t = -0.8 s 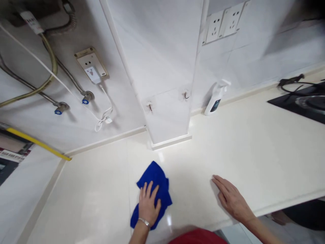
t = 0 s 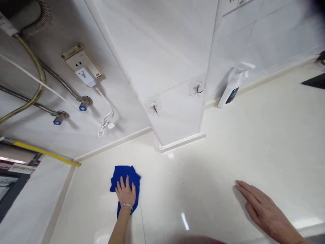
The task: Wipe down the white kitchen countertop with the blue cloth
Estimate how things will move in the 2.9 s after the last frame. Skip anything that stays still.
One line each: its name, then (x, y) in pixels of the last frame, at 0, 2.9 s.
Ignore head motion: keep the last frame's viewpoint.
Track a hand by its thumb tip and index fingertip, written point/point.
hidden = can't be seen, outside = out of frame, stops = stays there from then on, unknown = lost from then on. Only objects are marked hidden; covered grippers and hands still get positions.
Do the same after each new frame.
blue cloth: (126, 186) (170, 221)
left hand: (131, 184)/(127, 176) (185, 224)/(173, 206)
right hand: (247, 203)/(236, 187) (247, 206)/(242, 192)

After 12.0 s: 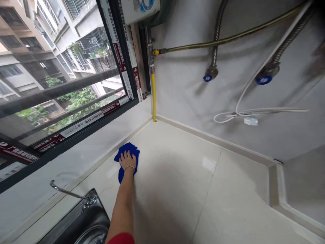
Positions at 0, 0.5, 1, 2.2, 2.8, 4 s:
blue cloth: (127, 159) (130, 168) (155, 201) outside (237, 200) outside
left hand: (132, 155)/(128, 150) (138, 165)/(133, 159) (162, 205)/(163, 189) outside (254, 209)/(255, 196) (188, 204)/(183, 186)

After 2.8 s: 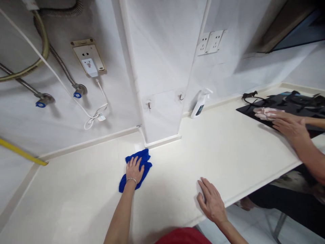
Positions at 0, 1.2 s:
blue cloth: (136, 169) (160, 186)
left hand: (142, 166)/(141, 158) (114, 211)/(106, 201)
right hand: (200, 194)/(199, 181) (158, 194)/(159, 175)

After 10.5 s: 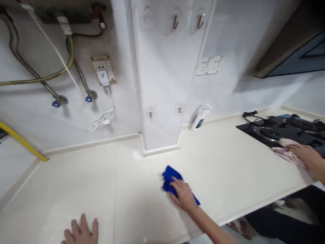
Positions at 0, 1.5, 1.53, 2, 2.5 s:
blue cloth: (176, 184) (165, 168) (163, 168) (114, 185) outside
left hand: (93, 221)/(82, 216) outside outside outside outside
right hand: (171, 194)/(169, 186) (158, 174)/(156, 166) (156, 173)/(154, 165) (108, 202)/(103, 193) outside

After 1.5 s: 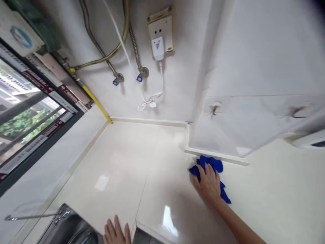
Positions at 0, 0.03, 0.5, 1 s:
blue cloth: (209, 174) (205, 172) (149, 162) (130, 201)
right hand: (196, 175)/(197, 166) (193, 173)/(194, 164) (142, 172)/(140, 163) (126, 220)/(119, 212)

